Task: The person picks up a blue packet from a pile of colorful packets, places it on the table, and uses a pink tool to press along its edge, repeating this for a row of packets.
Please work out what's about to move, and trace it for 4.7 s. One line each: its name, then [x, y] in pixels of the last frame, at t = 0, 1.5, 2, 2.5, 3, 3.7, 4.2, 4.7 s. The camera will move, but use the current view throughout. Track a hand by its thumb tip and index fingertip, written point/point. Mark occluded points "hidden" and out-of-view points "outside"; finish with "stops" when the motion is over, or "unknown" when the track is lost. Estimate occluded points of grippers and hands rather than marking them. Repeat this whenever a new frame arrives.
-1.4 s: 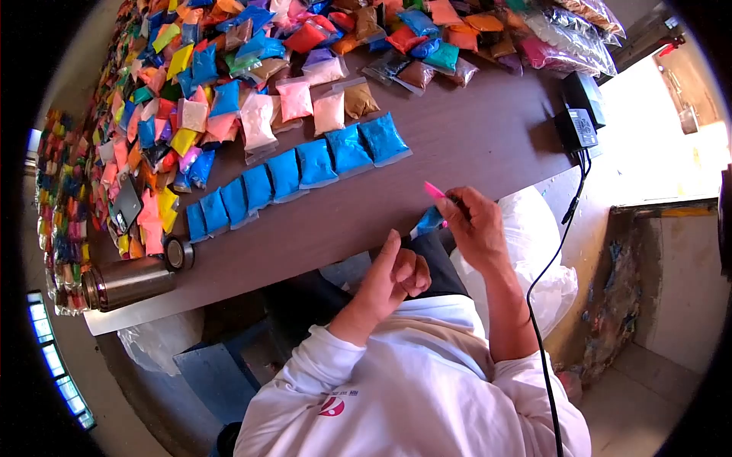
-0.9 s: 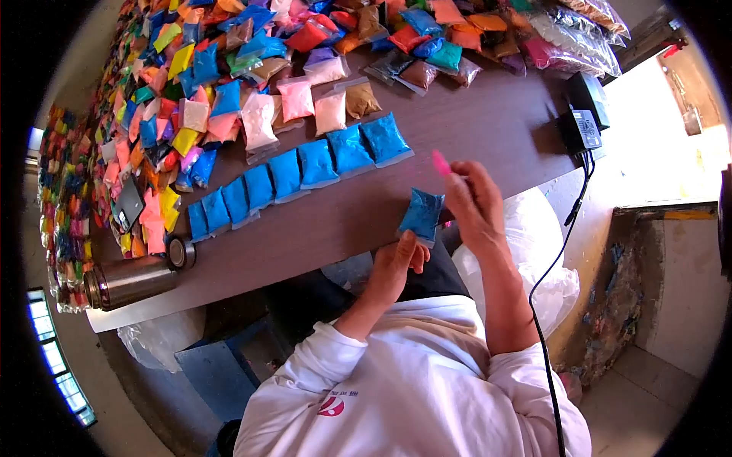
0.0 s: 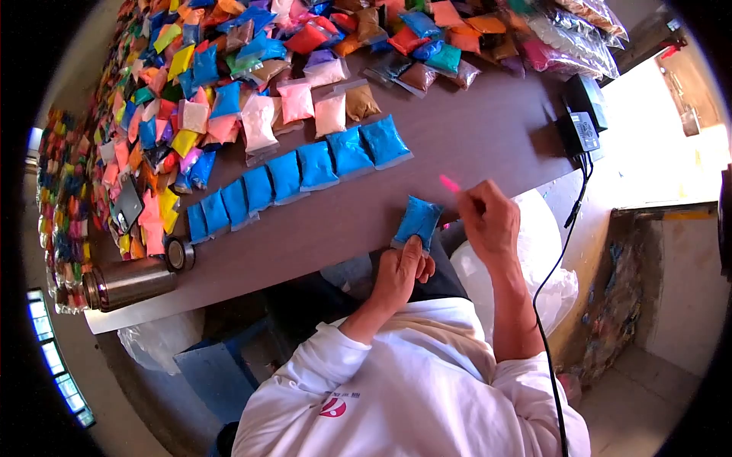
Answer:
pink tool: [452, 185] [441, 203] [435, 209] [444, 198] [445, 195] [436, 107] [425, 116] [427, 114]
blue packet: [417, 222] [418, 219] [419, 218] [420, 215] [433, 204] [424, 125] [415, 126] [412, 127]
left hand: [414, 234]/[418, 269] [421, 236]/[422, 266] [419, 235]/[423, 267] [421, 232]/[420, 268] [431, 234]/[437, 264] [350, 207]/[349, 245] [470, 242]/[446, 248] [468, 237]/[446, 251]
right hand: [464, 198]/[474, 203] [450, 210]/[463, 221] [446, 215]/[456, 222] [453, 205]/[465, 214] [449, 204]/[445, 218] [439, 114]/[447, 111] [420, 124]/[427, 109] [422, 118]/[430, 107]

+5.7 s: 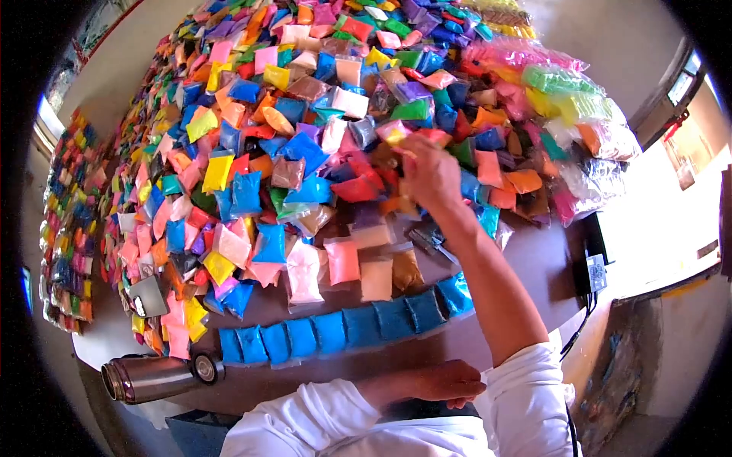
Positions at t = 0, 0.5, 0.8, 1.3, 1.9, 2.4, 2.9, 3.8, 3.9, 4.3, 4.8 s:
pink tool: [397, 139] [444, 111] [469, 118] [531, 326] [510, 354] [506, 353] [514, 349] [514, 354] [515, 354] [517, 358] [518, 287]
blue packet: hidden hidden [430, 114] [492, 307] [483, 353] [483, 356] [486, 359] [490, 354] [490, 354] [493, 351] [498, 285]
yellow packet: [391, 131] [392, 154] stops
left hand: [486, 387]/[467, 400] [483, 387]/[468, 397] [484, 383]/[469, 397] [478, 362]/[476, 381] [484, 376]/[471, 387] [487, 377]/[467, 390] [486, 376]/[467, 391] [482, 373]/[473, 385] [483, 373]/[473, 386] [483, 371]/[472, 387] [480, 376]/[466, 391]
right hand: [408, 160]/[405, 151] [429, 117]/[432, 116] [443, 122]/[446, 125] [503, 320]/[511, 320] [497, 354]/[490, 350] [486, 359]/[479, 360] [511, 354]/[475, 346] [495, 360]/[486, 361] [495, 358]/[485, 361] [498, 354]/[491, 356] [510, 287]/[516, 282]

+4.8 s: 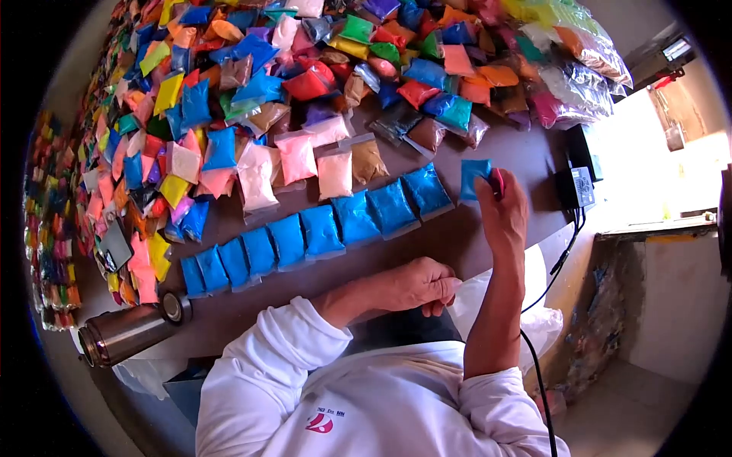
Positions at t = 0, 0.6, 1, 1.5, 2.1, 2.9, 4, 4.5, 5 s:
pink tool: [498, 182] [475, 175] [450, 181] [359, 206] [274, 270] [221, 299] [234, 107] outside outside
blue packet: [475, 179] [455, 176] [451, 173] [454, 183] [454, 183] [454, 183] [454, 183] hidden hidden
left hand: [460, 285]/[445, 305] [459, 286]/[445, 306] [457, 286]/[444, 305] [450, 294]/[443, 303] [444, 296]/[436, 310] [429, 302]/[424, 317] [452, 291]/[441, 306] stops
right hand: [488, 180]/[495, 177] [448, 180]/[462, 166] [427, 191]/[441, 177] [357, 220]/[366, 205] [294, 263]/[279, 248] [235, 295]/[228, 286] [251, 106]/[248, 93] outside outside

